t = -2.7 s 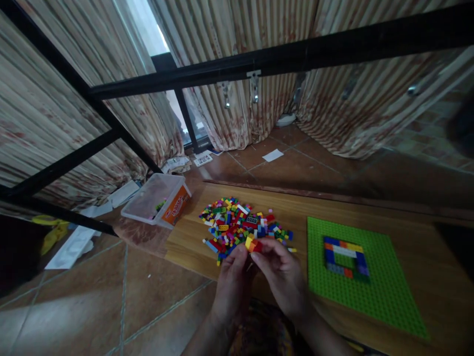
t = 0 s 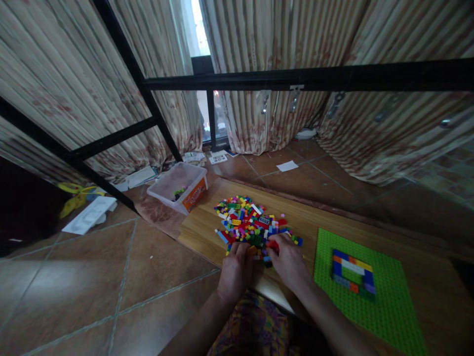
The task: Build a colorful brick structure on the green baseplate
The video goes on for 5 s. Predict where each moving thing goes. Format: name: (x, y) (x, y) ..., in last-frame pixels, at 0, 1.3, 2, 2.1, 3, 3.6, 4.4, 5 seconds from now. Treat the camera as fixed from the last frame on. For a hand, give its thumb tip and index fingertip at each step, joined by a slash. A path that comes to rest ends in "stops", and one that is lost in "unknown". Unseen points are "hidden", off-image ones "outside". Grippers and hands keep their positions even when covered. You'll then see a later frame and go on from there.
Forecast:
pink, blue and red brick cluster: hidden (262, 223) (269, 257) (268, 259) (282, 252) (276, 254) (282, 254) hidden
left hand: (248, 257)/(253, 249) (251, 246)/(245, 231) (265, 248)/(266, 256) (264, 250)/(265, 260) (257, 233)/(261, 226) (277, 247)/(275, 246) (282, 258)/(282, 255) (282, 263)/(286, 264)
right hand: (271, 246)/(267, 243) (262, 230)/(264, 222) (267, 264)/(264, 248) (266, 267)/(264, 252) (279, 257)/(280, 245) (274, 262)/(276, 246) (284, 258)/(282, 248) (282, 263)/(275, 258)

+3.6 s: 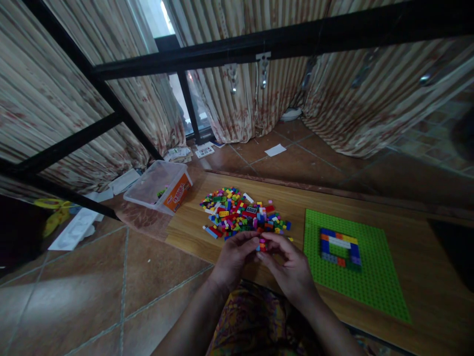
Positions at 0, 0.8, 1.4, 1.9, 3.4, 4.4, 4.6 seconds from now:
left hand: (262, 238)/(262, 237) (267, 250)/(267, 245) (268, 254)/(273, 254) (268, 251)/(273, 251) (245, 234)/(247, 236) (241, 232)/(245, 224) (235, 230)/(239, 224)
right hand: (261, 253)/(262, 236) (269, 249)/(268, 238) (269, 253)/(262, 249) (272, 250)/(262, 249) (260, 224)/(258, 224) (262, 221)/(258, 218) (262, 220)/(258, 218)

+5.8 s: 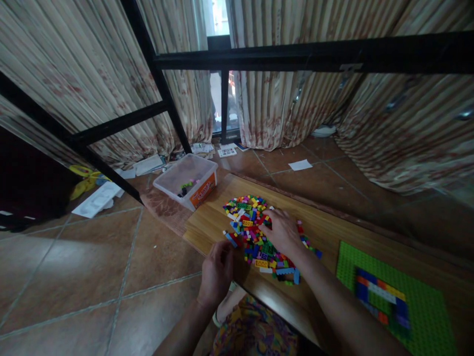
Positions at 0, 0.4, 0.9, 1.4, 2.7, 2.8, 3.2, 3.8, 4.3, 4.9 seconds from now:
red, yellow and magenta brick cluster: hidden hidden (267, 236) (280, 245) (287, 245) (288, 245) (283, 242) (266, 226) hidden hidden
left hand: (231, 254)/(234, 247) (233, 250)/(234, 245) (271, 241)/(271, 238) (289, 253)/(286, 247) (296, 250)/(290, 246) (296, 250)/(290, 247) (293, 248)/(287, 243) (272, 230)/(269, 219) (271, 225)/(272, 220) (286, 242)/(280, 240)
right hand: (261, 224)/(262, 214) (264, 224)/(262, 214) (270, 250)/(272, 225) (288, 246)/(282, 239) (299, 245)/(290, 254) (299, 245)/(291, 253) (302, 240)/(291, 244) (280, 234)/(272, 228) (285, 229)/(277, 227) (284, 233)/(279, 246)

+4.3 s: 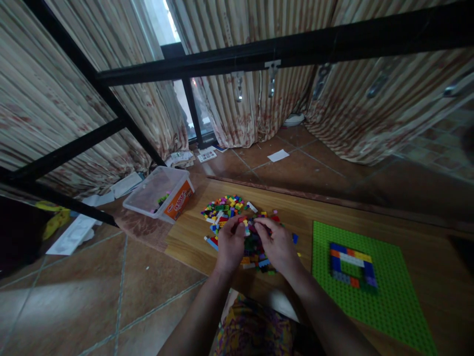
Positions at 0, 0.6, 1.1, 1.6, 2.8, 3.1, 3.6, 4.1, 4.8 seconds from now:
small gray brick: hidden hidden hidden hidden (273, 249) (302, 275) (335, 298) (366, 293) hidden
left hand: (245, 223)/(246, 217) (257, 236)/(254, 235) (241, 234)/(239, 234) (233, 233)/(233, 229) (276, 252)/(272, 246) (306, 276)/(301, 273) (344, 304)/(347, 302) (339, 294)/(338, 287) (352, 289)/(352, 266)
right hand: (257, 224)/(252, 222) (255, 228)/(254, 241) (261, 224)/(260, 230) (267, 225)/(266, 225) (274, 255)/(269, 253) (303, 280)/(294, 276) (339, 317)/(328, 289) (373, 308)/(364, 288) (369, 278)/(361, 264)

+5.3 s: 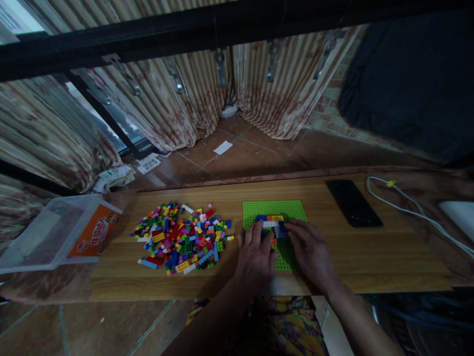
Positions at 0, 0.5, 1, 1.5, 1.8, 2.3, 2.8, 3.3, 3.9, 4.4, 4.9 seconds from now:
left hand: (275, 254)/(274, 235) (277, 255)/(276, 235) (276, 254)/(275, 236) (265, 265)/(265, 242) (226, 294)/(233, 276) (172, 292)/(171, 276) (130, 261)/(119, 251) (135, 253)/(139, 241) (137, 249)/(144, 238) stops
right hand: (291, 234)/(285, 226) (281, 245)/(278, 231) (280, 243)/(276, 231) (293, 242)/(286, 227) (280, 252)/(275, 237) (244, 271)/(238, 260) (222, 255)/(217, 243) (223, 254)/(219, 245) (223, 257)/(220, 246) (192, 254)/(183, 248) (194, 253)/(190, 255)

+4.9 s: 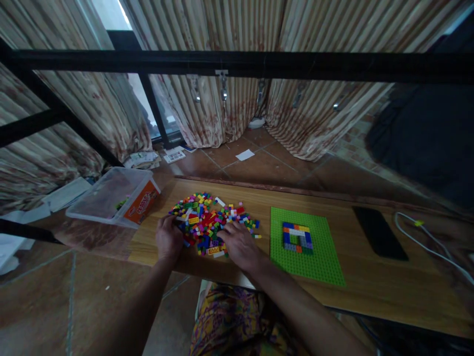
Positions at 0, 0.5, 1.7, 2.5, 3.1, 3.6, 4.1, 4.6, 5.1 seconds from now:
right hand: (226, 240)/(221, 241) (223, 241)/(221, 237) (229, 236)/(221, 233) (302, 233)/(303, 233) (296, 230)/(297, 237) (298, 237)/(297, 235) stops

